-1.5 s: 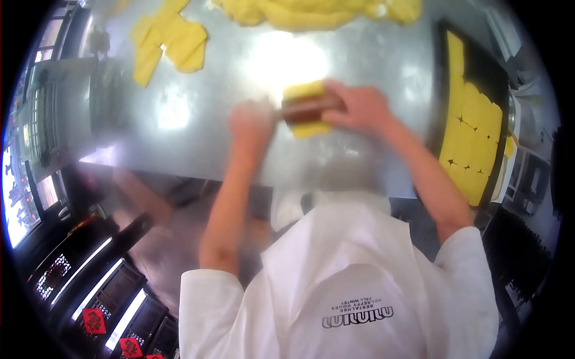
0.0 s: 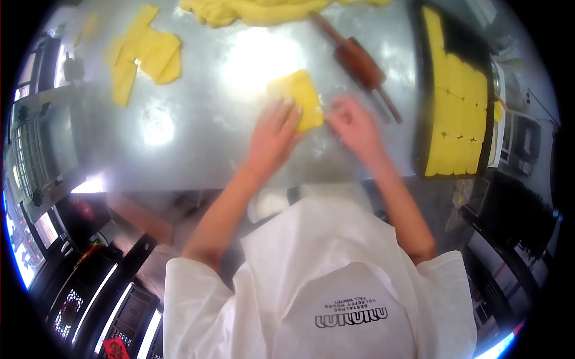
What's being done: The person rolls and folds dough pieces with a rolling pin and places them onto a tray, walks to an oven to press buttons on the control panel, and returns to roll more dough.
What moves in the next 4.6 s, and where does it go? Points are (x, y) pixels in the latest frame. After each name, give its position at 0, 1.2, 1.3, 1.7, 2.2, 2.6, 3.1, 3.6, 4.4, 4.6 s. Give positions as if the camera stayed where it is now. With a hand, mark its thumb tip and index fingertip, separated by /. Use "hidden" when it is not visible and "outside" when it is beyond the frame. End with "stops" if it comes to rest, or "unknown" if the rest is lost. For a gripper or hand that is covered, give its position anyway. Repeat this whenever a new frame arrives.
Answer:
left hand: (299, 138)/(297, 109) (311, 137)/(298, 100) (312, 138)/(300, 101) (259, 121)/(252, 105) (273, 139)/(270, 127) (271, 138)/(264, 122) (300, 122)/(285, 90) (289, 115)/(277, 86) (269, 106)/(254, 85) (271, 109)/(257, 92)
right hand: (331, 117)/(340, 105) (328, 106)/(327, 97) (328, 107)/(327, 97) (319, 114)/(319, 106) (291, 128)/(304, 122) (291, 125)/(302, 119) (300, 72)/(296, 69) (311, 78)/(300, 66) (320, 80)/(326, 62) (313, 88)/(318, 69)

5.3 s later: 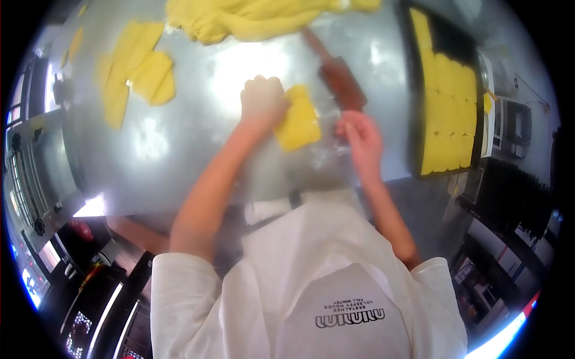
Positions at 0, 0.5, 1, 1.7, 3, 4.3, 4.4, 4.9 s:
flat yellow dough piece: (296, 118) (317, 132) (354, 140) (437, 69) (439, 41) (438, 40) (437, 39) (442, 41)
left hand: (285, 100)/(275, 90) (316, 142)/(309, 134) (321, 117)/(318, 109) (444, 47)/(437, 44) (445, 28)/(442, 24) (447, 73)/(447, 51) (448, 72)/(447, 50) (451, 54)/(447, 33)
right hand: (348, 124)/(344, 114) (341, 130)/(327, 129) (374, 133)/(358, 118) (453, 79)/(446, 76) (455, 52)/(453, 59) (447, 27)/(446, 22) (446, 27)/(445, 22) (451, 31)/(448, 26)

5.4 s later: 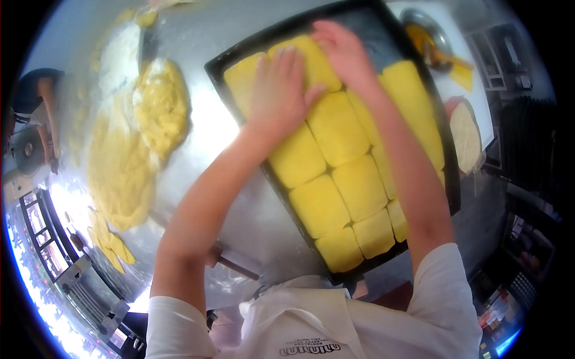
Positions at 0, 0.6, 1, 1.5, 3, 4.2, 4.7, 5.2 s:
wooden rolling pin: (211, 253) (211, 253) (211, 253) (211, 253) (198, 248) (213, 224) (205, 219) (216, 247)
flat yellow dough piece: hidden hidden hidden hidden (105, 275) (112, 256) (139, 291) (162, 290)
left hand: (320, 85)/(300, 53) (325, 76)/(313, 45) (288, 81)/(294, 53) (300, 132)/(303, 106) (220, 282)/(215, 275) (113, 248)/(113, 250) (174, 283)/(167, 280) (170, 274)/(158, 260)
right hand: (325, 40)/(319, 27) (325, 46)/(324, 26) (347, 50)/(344, 34) (342, 61)/(341, 46) (281, 148)/(281, 123) (220, 249)/(207, 232) (201, 249)/(208, 231) (209, 275)/(217, 254)

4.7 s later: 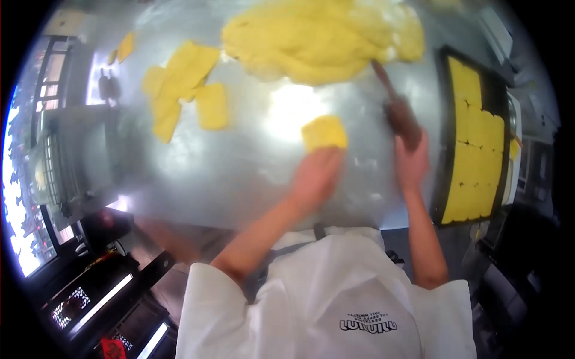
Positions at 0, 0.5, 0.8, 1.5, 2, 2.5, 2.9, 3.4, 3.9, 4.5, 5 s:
wooden rolling pin: (403, 121) (395, 153) (382, 156) (356, 142) (360, 166) (417, 125) (429, 128) (424, 133) (421, 132) (418, 135) (417, 144)
flat yellow dough piece: (324, 136) (359, 154) (360, 156) (360, 160) (360, 160) (361, 161) (373, 169) (383, 182) (367, 180) (348, 161) (360, 179)
left hand: (331, 164)/(334, 154) (332, 152)/(318, 129) (338, 153)/(327, 133) (324, 129)/(312, 140) (319, 150)/(308, 162) (349, 135)/(340, 126) (362, 154)/(356, 145) (366, 177)/(370, 163) (373, 160)/(372, 151) (389, 182)/(377, 143) (380, 173)/(368, 142)
right hand: (400, 140)/(422, 128) (388, 170)/(398, 156) (377, 176)/(382, 162) (370, 145)/(375, 117) (368, 172)/(375, 137) (425, 136)/(427, 129) (434, 141)/(435, 136) (426, 145)/(431, 137) (428, 143)/(432, 135) (426, 143)/(431, 137) (424, 152)/(433, 148)

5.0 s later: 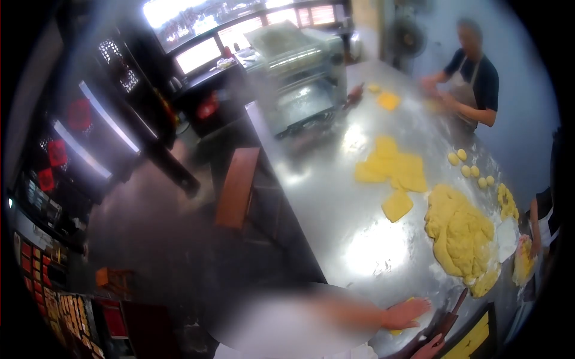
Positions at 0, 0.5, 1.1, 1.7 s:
wooden rolling pin: (443, 327) (423, 334) (425, 330) (403, 323)
flat yellow dough piece: (404, 318) (408, 315) (417, 318) (417, 318)
left hand: (414, 325)/(428, 305) (406, 306)/(412, 293) (412, 291)/(416, 280) (400, 298)/(390, 297)
right hand: (440, 335)/(441, 340) (417, 340)/(414, 340) (415, 341)/(429, 334) (405, 333)/(422, 320)

